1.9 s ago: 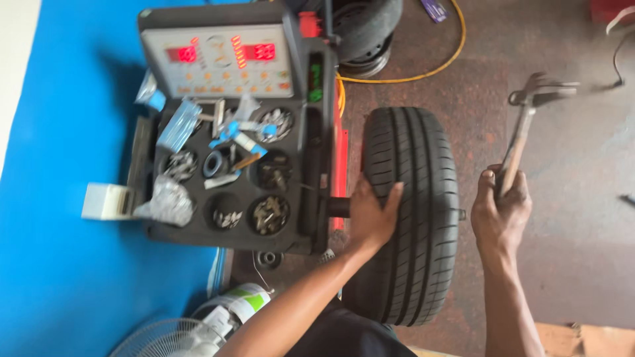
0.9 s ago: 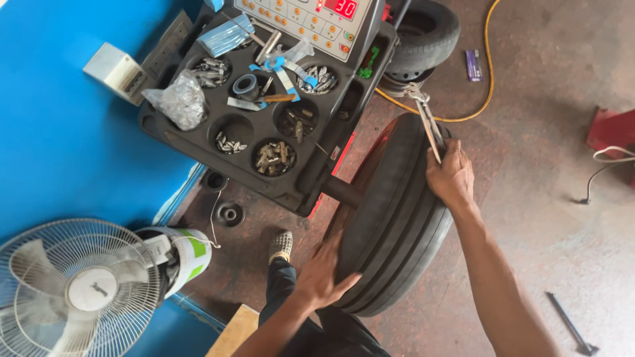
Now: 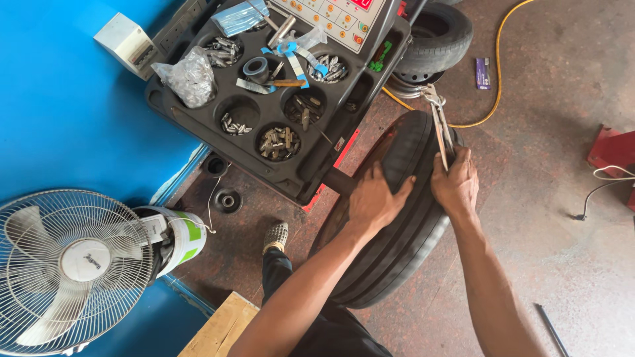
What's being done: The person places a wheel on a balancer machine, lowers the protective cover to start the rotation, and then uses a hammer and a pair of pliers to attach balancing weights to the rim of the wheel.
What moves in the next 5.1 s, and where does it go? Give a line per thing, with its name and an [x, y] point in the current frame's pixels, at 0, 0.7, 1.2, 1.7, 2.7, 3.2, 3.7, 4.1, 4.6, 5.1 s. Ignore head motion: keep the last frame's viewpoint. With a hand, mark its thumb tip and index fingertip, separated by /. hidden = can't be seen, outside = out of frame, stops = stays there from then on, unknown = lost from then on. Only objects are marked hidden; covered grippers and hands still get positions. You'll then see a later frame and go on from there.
car wheel with black tire: [385, 208] [385, 206] [373, 192] [372, 190] [372, 187] [372, 179] [370, 175] [371, 178] stops
wheel weight hammer pliers: [440, 126] [443, 121] [447, 126] [448, 127] [454, 130] stops
left hand: [411, 183]/[372, 163] [415, 182]/[374, 164] [417, 186]/[377, 165] [418, 188]/[378, 167] [285, 167]/[282, 161] [287, 153]/[285, 131] [280, 153]/[279, 142] [261, 137]/[253, 133] [275, 139]/[270, 140] [278, 151]/[270, 141]
right hand: [438, 156]/[454, 148] [442, 151]/[457, 147] [446, 155]/[460, 150] [448, 157]/[462, 153] [452, 160]/[465, 154] [454, 161]/[467, 157] stops

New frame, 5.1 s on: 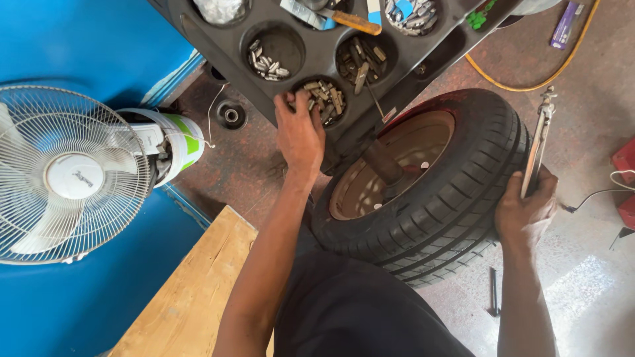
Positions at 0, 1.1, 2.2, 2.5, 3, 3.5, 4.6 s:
wheel weight hammer pliers: [540, 139] [538, 140] [416, 119] [411, 126] [395, 124] [407, 129] [407, 133]
small clip-on wheel weight: hidden hidden [409, 133] [407, 137] [389, 136] [309, 98] hidden
left hand: [314, 108]/[308, 93] [324, 116]/[320, 106] [402, 140]/[405, 128] [404, 144]/[404, 133] [389, 138]/[391, 128] [311, 104]/[309, 97] [335, 102]/[338, 95]
right hand: [518, 178]/[532, 171] [517, 175]/[532, 172] [411, 179]/[411, 172] [414, 179]/[410, 173] [404, 178]/[403, 173] stops

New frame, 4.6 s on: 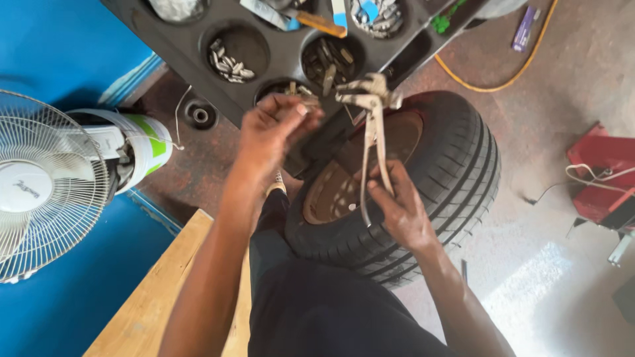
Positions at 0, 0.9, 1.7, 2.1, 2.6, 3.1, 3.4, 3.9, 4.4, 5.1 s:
wheel weight hammer pliers: [374, 137] [446, 108] [444, 101] [428, 104] [379, 147] [404, 134] [397, 140] [401, 142] [402, 129] [410, 159]
small clip-on wheel weight: [310, 105] [381, 166] [398, 183] [401, 179] [394, 178] [399, 180] [401, 181] [402, 180] [401, 183] [396, 187]
left hand: [300, 106]/[304, 99] [379, 162]/[383, 155] [397, 183]/[395, 183] [398, 179]/[396, 179] [393, 178]/[391, 178] [397, 182]/[396, 180] [399, 184]/[396, 183] [399, 184]/[397, 183] [398, 185]/[396, 186] [393, 188]/[395, 190]
right hand: [374, 181]/[373, 176] [432, 170]/[436, 158] [443, 165]/[443, 133] [427, 157]/[428, 120] [412, 182]/[400, 143] [431, 172]/[420, 141] [448, 159]/[415, 130] [452, 155]/[412, 134] [452, 152]/[416, 135] [459, 171]/[418, 149]

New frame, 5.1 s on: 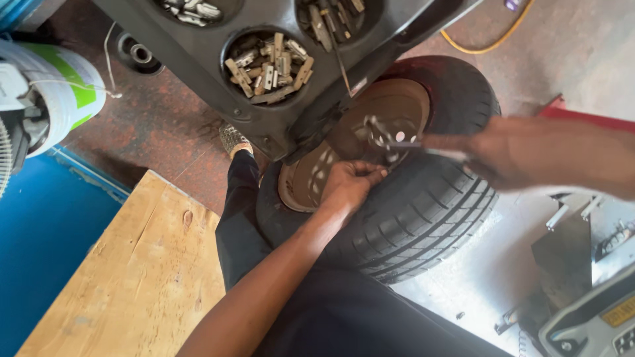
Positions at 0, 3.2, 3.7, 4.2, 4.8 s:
right hand: [469, 166]/[422, 133] outside outside outside outside

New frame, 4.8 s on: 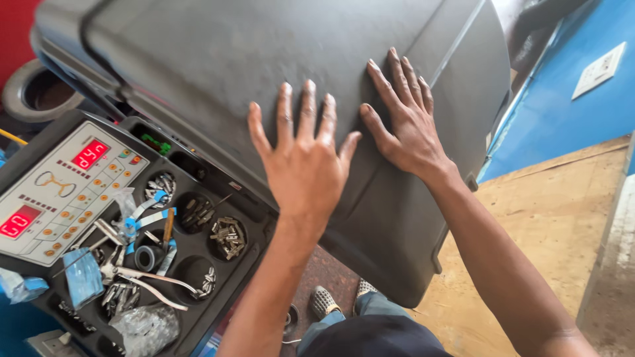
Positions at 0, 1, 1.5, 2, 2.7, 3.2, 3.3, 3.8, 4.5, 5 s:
gray balancer protective cover: [308, 109] [312, 122] [313, 120] [315, 117] [312, 123] [312, 121] [311, 121] [312, 120] [307, 109] [306, 101]
left hand: [355, 132]/[328, 95] [357, 134]/[331, 100] [360, 134]/[333, 99] [361, 132]/[334, 99] [360, 133]/[333, 100] [359, 131]/[333, 98] [359, 130]/[330, 96] [355, 128]/[318, 90] stops

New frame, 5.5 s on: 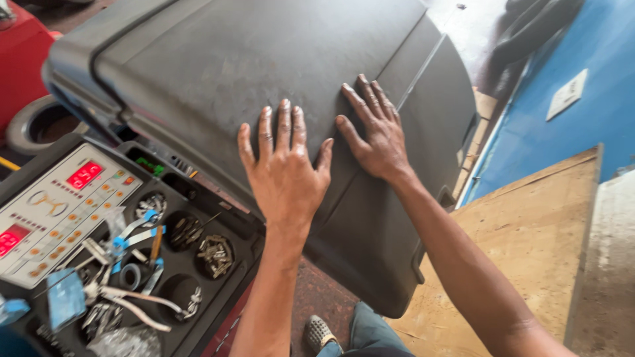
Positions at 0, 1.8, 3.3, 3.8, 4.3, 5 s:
gray balancer protective cover: [290, 121] [305, 122] [303, 118] [306, 120] [317, 126] [308, 128]
left hand: [327, 139]/[295, 108] [328, 140]/[296, 109] [330, 140]/[297, 111] [329, 140]/[296, 111] [326, 140]/[294, 110] [336, 166]/[312, 135]

